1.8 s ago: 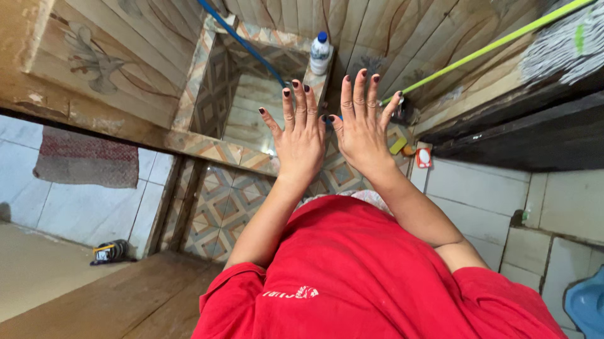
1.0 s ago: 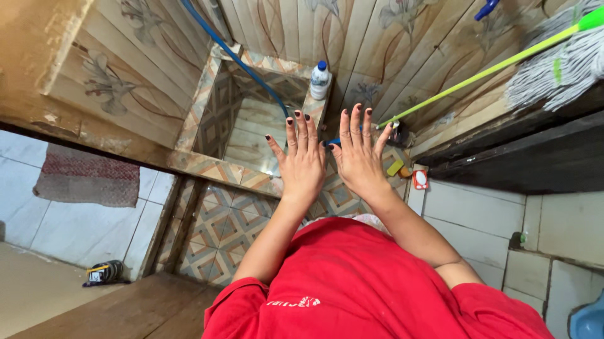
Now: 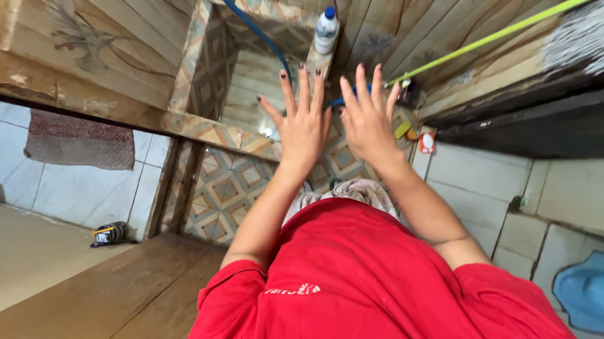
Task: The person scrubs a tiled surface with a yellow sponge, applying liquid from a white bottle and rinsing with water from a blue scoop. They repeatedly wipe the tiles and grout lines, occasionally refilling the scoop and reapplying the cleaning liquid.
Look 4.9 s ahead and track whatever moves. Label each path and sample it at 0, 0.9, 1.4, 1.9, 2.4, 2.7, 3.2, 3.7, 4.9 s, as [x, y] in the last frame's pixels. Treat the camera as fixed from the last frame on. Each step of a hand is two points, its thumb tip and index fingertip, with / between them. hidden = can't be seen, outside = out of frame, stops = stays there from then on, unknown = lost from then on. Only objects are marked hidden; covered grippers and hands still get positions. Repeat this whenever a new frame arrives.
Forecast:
white plastic bottle: [327, 31] [327, 31] [327, 31] [327, 31] [327, 31] [327, 31] [303, 125] [283, 171] [281, 179]
yellow-green scrub brush: [402, 129] [402, 129] [402, 129] [404, 155] [393, 163] [376, 160] [344, 143] [300, 155] [295, 159]
small blue bottle cap: [329, 12] [329, 12] [329, 12] hidden hidden hidden [293, 66] [300, 107] [310, 108]
left hand: [328, 112]/[317, 76] [355, 130]/[355, 124] [385, 128]/[382, 112] [373, 144]/[375, 131] [362, 139]/[362, 129] [346, 125]/[334, 119] [308, 98]/[284, 90] [288, 145]/[275, 128] [294, 150]/[285, 129]
right hand: [341, 111]/[343, 79] [429, 114]/[431, 108] [408, 122]/[409, 117] [396, 162]/[401, 158] [385, 171]/[397, 169] [378, 167]/[379, 163] [357, 110]/[354, 107] [302, 118]/[304, 116] [305, 121]/[307, 123]

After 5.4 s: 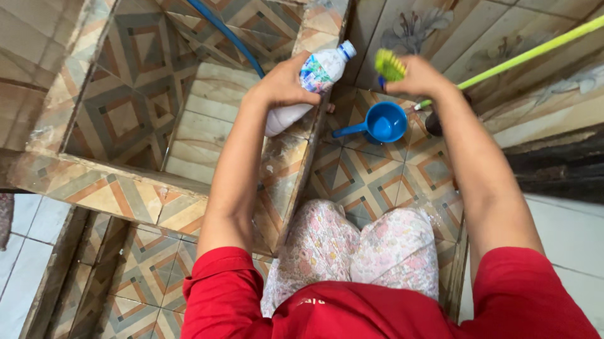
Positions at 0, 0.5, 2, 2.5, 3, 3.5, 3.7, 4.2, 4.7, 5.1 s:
white plastic bottle: [310, 83] [301, 67] [279, 93] [255, 89] [244, 101] [239, 97] [241, 98] [237, 97] stops
yellow-green scrub brush: [390, 66] [388, 63] [353, 54] [320, 67] [313, 78] [297, 102] [302, 69] [291, 93] [292, 104] [288, 111]
small blue bottle cap: [382, 83] [369, 186] stops
left hand: [317, 99]/[312, 64] [314, 92]/[300, 43] [292, 113]/[290, 68] [272, 102]/[235, 72] [263, 111]/[224, 88] [257, 108]/[218, 87] [256, 110]/[218, 88] [253, 109]/[214, 87] [249, 106]/[208, 85] [248, 107]/[211, 84]
right hand: [387, 90]/[385, 75] [393, 49]/[378, 58] [358, 45]/[352, 39] [323, 79]/[315, 60] [317, 94]/[307, 76] [304, 118]/[294, 102] [304, 84]/[297, 67] [296, 110]/[285, 92] [298, 117]/[288, 100] [294, 128]/[284, 110]

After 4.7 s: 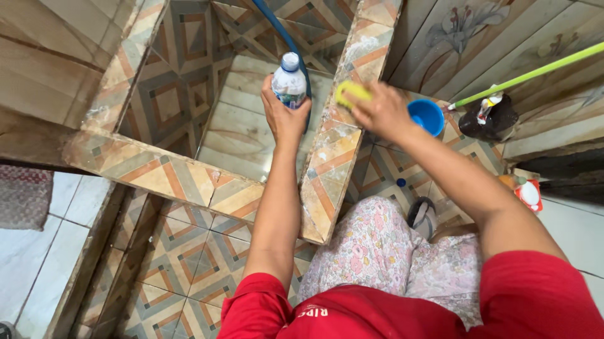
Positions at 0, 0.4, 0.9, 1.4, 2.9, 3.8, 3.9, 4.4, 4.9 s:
white plastic bottle: [289, 85] [290, 85] [291, 87] [293, 85] [282, 100] [284, 110] [282, 106] stops
yellow-green scrub brush: [352, 94] [346, 102] [353, 80] [357, 39] [350, 110] [323, 140] [315, 164] [331, 144] [344, 118]
left hand: [306, 96]/[270, 74] [305, 97]/[273, 74] [305, 100]/[274, 73] [307, 98]/[275, 70] [297, 113]/[266, 88] [298, 120]/[267, 96] stops
right hand: [354, 108]/[346, 90] [349, 119]/[340, 101] [353, 97]/[348, 78] [354, 55]/[351, 38] [350, 128]/[342, 111] [323, 156]/[316, 139] [318, 181]/[310, 163] [332, 161]/[325, 143] [343, 135]/[335, 118]

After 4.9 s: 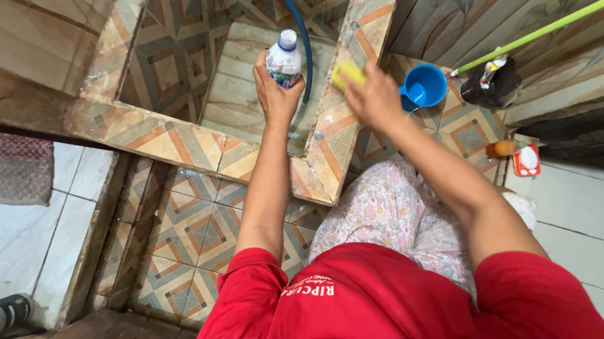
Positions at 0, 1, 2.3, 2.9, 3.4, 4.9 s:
white plastic bottle: [284, 63] [288, 54] [291, 41] [293, 37] stops
yellow-green scrub brush: [348, 75] outside outside outside outside outside
left hand: [298, 78]/[265, 52] [303, 67]/[269, 37] [309, 53]/[274, 22] [308, 52]/[275, 19] [308, 54]/[276, 22] [312, 54]/[281, 20]
right hand: [347, 94]/[339, 75] [345, 11]/outside outside outside outside outside

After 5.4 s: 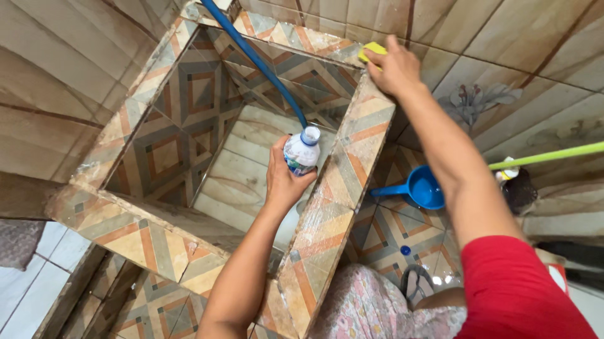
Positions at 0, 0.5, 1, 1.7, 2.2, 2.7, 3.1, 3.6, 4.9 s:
white plastic bottle: [301, 154] [248, 147] [249, 150] [249, 149] [248, 143] [255, 145] [265, 148] [286, 154] [286, 161]
yellow-green scrub brush: [373, 53] [340, 54] [316, 51] [269, 39] [286, 44] [341, 63] [340, 52] [359, 117] [366, 131]
left hand: [314, 172]/[288, 138] [267, 158]/[231, 136] [265, 163]/[233, 139] [264, 161]/[233, 137] [264, 154]/[231, 131] [269, 157]/[240, 132] [276, 162]/[250, 132] [297, 171]/[274, 139] [296, 177]/[272, 146]
right hand: [369, 67]/[366, 55] [341, 66]/[335, 54] [317, 65]/[311, 55] [272, 52]/[264, 40] [288, 57]/[280, 44] [339, 76]/[334, 63] [340, 68]/[335, 56] [356, 135]/[351, 118] [363, 145]/[360, 131]

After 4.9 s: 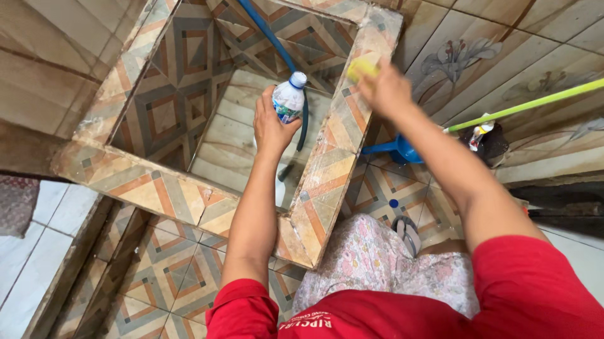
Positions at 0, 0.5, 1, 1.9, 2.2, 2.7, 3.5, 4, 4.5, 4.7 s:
white plastic bottle: [287, 102] [285, 101] [287, 102] [294, 106] [296, 109] [297, 109] [329, 105] [347, 74] [353, 66] [353, 70]
yellow-green scrub brush: [362, 71] [335, 128] [350, 84] [342, 112] [357, 54] [372, 64] [390, 95] [398, 106] stops
left hand: [297, 119]/[274, 85] [297, 119]/[273, 86] [298, 120]/[273, 86] [305, 125]/[282, 89] [306, 128]/[286, 91] [306, 127]/[286, 90] [334, 128]/[340, 79] [364, 75]/[398, 60] [371, 75]/[404, 61] [373, 74]/[405, 58]
right hand: [359, 85]/[356, 72] [334, 144]/[327, 129] [347, 99]/[343, 82] [340, 127]/[336, 110] [351, 65]/[349, 48] [368, 78]/[365, 61] [403, 85]/[383, 87] [406, 92]/[388, 98] stops

